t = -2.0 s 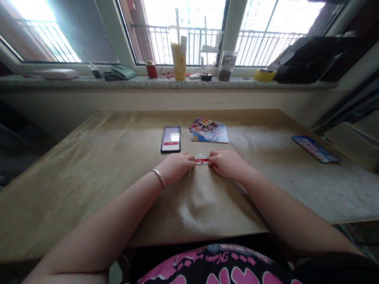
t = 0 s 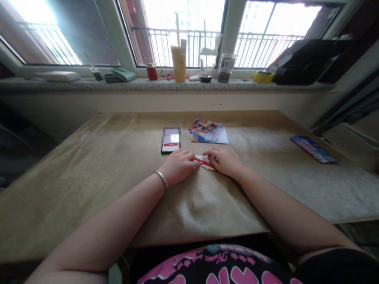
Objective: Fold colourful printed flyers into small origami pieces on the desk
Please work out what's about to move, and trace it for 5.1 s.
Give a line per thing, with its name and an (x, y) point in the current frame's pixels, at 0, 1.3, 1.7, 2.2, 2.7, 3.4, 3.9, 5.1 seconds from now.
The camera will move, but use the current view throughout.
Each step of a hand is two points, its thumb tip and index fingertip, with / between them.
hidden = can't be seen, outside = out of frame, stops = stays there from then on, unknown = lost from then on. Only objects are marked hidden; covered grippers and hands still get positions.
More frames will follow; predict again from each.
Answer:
right hand: (210, 158)/(203, 156) (201, 169)/(200, 162) (204, 167)/(201, 164) (204, 165)/(201, 163) (202, 167)/(199, 165) (201, 163)/(202, 166) stops

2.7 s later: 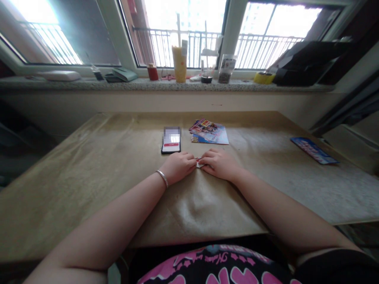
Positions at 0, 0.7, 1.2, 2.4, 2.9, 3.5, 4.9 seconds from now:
right hand: (202, 167)/(199, 165) (202, 164)/(202, 166) (202, 163)/(203, 165) (204, 164)/(203, 165) (205, 163)/(203, 165) (204, 163)/(202, 166) (212, 164)/(210, 168)

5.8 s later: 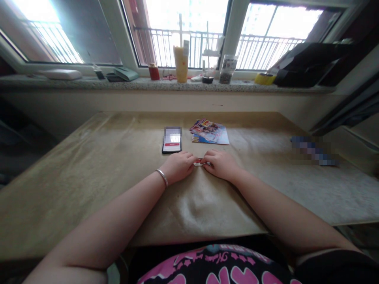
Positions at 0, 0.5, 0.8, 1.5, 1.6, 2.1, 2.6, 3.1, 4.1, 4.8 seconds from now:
right hand: (204, 165)/(202, 165) (204, 163)/(203, 164) (203, 161)/(203, 161) (203, 157)/(201, 158) (203, 157)/(201, 158) (203, 158)/(202, 158) (201, 162)/(201, 163) (207, 162)/(207, 163) (205, 164)/(203, 163) (207, 160)/(206, 162)

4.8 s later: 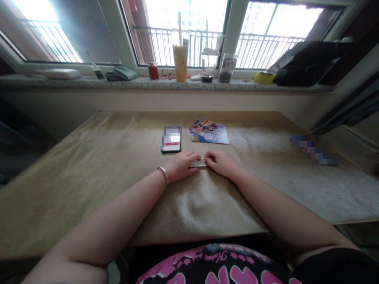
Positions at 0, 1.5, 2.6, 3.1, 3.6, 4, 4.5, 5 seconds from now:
left hand: (197, 169)/(200, 162) (194, 160)/(198, 160) (191, 164)/(199, 163) (192, 164)/(200, 162) (198, 165)/(199, 167) (197, 166)/(201, 164) (198, 168)/(203, 163) (199, 173)/(205, 164)

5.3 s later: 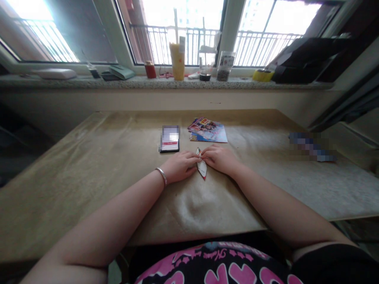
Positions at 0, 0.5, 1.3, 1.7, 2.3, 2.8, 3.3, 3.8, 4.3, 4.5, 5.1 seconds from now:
left hand: (196, 169)/(203, 163) (196, 167)/(203, 162) (194, 166)/(199, 164) (193, 164)/(197, 162) (191, 164)/(194, 162) (193, 164)/(195, 162) (195, 163)/(192, 162) (193, 162)/(191, 162) (193, 160)/(193, 161) stops

